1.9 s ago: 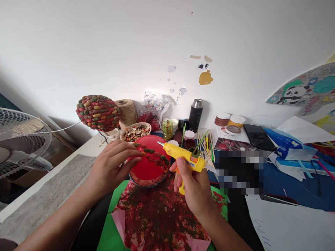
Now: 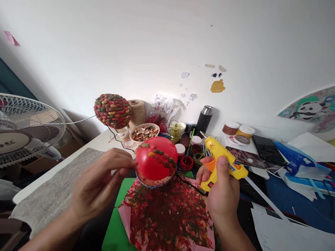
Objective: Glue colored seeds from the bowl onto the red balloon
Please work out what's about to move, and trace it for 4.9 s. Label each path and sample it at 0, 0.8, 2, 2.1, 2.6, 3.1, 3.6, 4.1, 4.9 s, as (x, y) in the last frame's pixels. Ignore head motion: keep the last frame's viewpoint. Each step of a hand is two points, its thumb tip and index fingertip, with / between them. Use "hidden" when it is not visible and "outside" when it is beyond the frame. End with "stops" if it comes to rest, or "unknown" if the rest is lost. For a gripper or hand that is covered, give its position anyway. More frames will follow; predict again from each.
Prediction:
yellow hot glue gun: (222, 158) (211, 160) (204, 160) (203, 160) (205, 165) (207, 165) (207, 163) (207, 159) (203, 159)
orange-yellow painted seed shell: hidden hidden (165, 146) (170, 157) (190, 181) (189, 173) (191, 171) (189, 162) (183, 155)
left hand: (126, 165)/(136, 166) (145, 130)/(147, 132) (170, 149)/(159, 145) (177, 163)/(165, 158) (196, 188)/(187, 179) (196, 179)/(189, 173) (194, 176)/(190, 169) (190, 166)/(190, 159) (186, 157)/(184, 148)
right hand: (222, 153)/(201, 162) (207, 154)/(193, 164) (200, 155)/(187, 168) (198, 156)/(186, 169) (193, 167)/(184, 174) (194, 168)/(190, 172) (195, 162)/(191, 165) (203, 158)/(188, 167) (203, 156)/(188, 166)

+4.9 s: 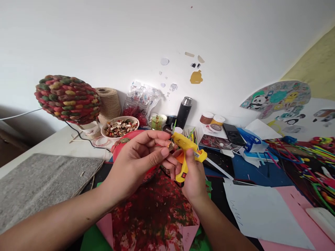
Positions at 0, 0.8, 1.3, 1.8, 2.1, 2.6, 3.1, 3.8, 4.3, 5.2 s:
orange-yellow painted seed shell: (171, 147) (176, 150) (178, 156) (179, 155) (179, 154) (182, 161) (178, 158) (181, 164) (153, 132) (163, 145)
left hand: (175, 148)/(171, 139) (177, 150)/(176, 143) (179, 156)/(179, 149) (179, 155)/(180, 149) (180, 155)/(180, 148) (183, 161)/(183, 153) (178, 158)/(180, 151) (181, 163)/(182, 155) (161, 136)/(155, 128) (167, 146)/(164, 140)
right hand: (189, 145)/(174, 157) (189, 145)/(174, 161) (189, 144)/(175, 164) (186, 144)/(173, 167) (186, 145)/(171, 163) (188, 145)/(174, 162) (184, 147)/(169, 160) (189, 145)/(171, 161) (190, 147)/(170, 160) (198, 147)/(175, 162)

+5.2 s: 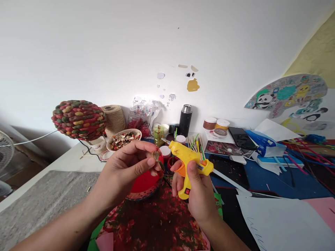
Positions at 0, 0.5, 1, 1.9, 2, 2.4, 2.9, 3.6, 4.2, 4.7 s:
yellow hot glue gun: (191, 158) (191, 158) (190, 160) (191, 157) (192, 157) (198, 153) (196, 155) (190, 163) (186, 166) (186, 167)
orange-yellow painted seed shell: (155, 156) (157, 155) (158, 157) (170, 178) (168, 177) (178, 192) (149, 150) (148, 147) (150, 148) (151, 150)
left hand: (159, 158)/(157, 151) (160, 157)/(157, 150) (160, 158)/(157, 151) (168, 179)/(174, 177) (168, 178)/(174, 176) (181, 196)/(181, 197) (152, 149)/(147, 145) (152, 147)/(147, 143) (153, 148)/(148, 144) (153, 151)/(149, 147)
right hand: (191, 156)/(173, 174) (192, 156)/(172, 174) (189, 158)/(171, 179) (191, 153)/(168, 160) (192, 153)/(167, 159) (200, 148)/(175, 157) (197, 151)/(176, 164) (185, 163)/(170, 178) (180, 166)/(170, 185) (181, 167)/(171, 187)

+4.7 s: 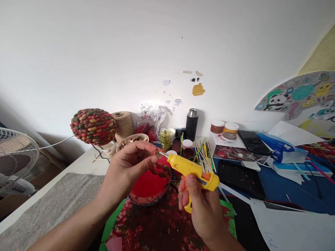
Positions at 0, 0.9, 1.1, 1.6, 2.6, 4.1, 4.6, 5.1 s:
right hand: (187, 172)/(177, 193) (187, 171)/(181, 196) (187, 171)/(182, 198) (187, 171)/(182, 197) (187, 169)/(183, 199) (184, 170)/(181, 199) (184, 171)/(181, 202) (183, 172)/(182, 204)

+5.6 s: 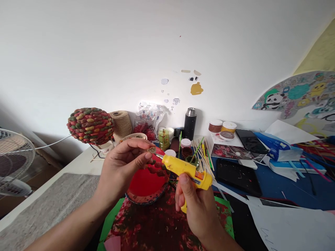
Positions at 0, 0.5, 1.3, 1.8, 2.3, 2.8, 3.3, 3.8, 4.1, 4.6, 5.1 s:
yellow hot glue gun: (187, 172) (188, 171) (188, 170) (187, 170) (192, 163) (190, 163) (189, 165) (188, 165) (185, 166) (184, 168) (183, 169)
orange-yellow painted seed shell: (152, 151) (151, 151) (151, 150) (151, 151) (68, 114) (113, 142) (135, 159) (136, 161) (137, 161) stops
left hand: (153, 152)/(148, 149) (153, 152)/(148, 149) (152, 152)/(147, 148) (152, 151)/(147, 148) (89, 121)/(69, 114) (117, 143)/(115, 139) (129, 157)/(135, 158) (132, 160)/(136, 162) (133, 160)/(137, 163) stops
right hand: (179, 171)/(179, 202) (180, 170)/(180, 201) (181, 169)/(180, 200) (179, 170)/(180, 199) (190, 159)/(181, 182) (188, 159)/(180, 180) (184, 159)/(176, 177) (182, 160)/(174, 177) (179, 161)/(174, 181) (178, 163)/(171, 182) (176, 166)/(168, 183)

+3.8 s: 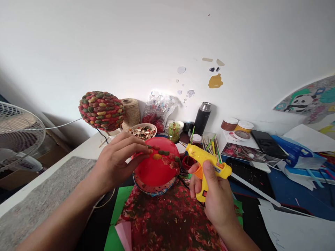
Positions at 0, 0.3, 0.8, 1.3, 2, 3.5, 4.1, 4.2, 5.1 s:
yellow hot glue gun: (208, 162) (207, 163) (204, 165) (201, 166) (199, 166) (208, 165) (205, 166) (207, 166) (220, 163)
dark painted seed shell: hidden hidden hidden hidden hidden hidden (151, 128) (153, 132) (178, 146)
left hand: (146, 150)/(151, 154) (147, 150)/(151, 154) (147, 150)/(153, 154) (148, 151)/(154, 155) (149, 150)/(153, 153) (149, 131)/(148, 128) (151, 128)/(148, 126) (160, 134)/(157, 129) (183, 150)/(175, 137)
right hand: (206, 156)/(190, 173) (203, 158)/(190, 177) (201, 160)/(186, 177) (195, 162)/(182, 178) (194, 163)/(181, 178) (202, 163)/(188, 174) (201, 164)/(188, 176) (203, 163)/(189, 176) (218, 160)/(194, 171)

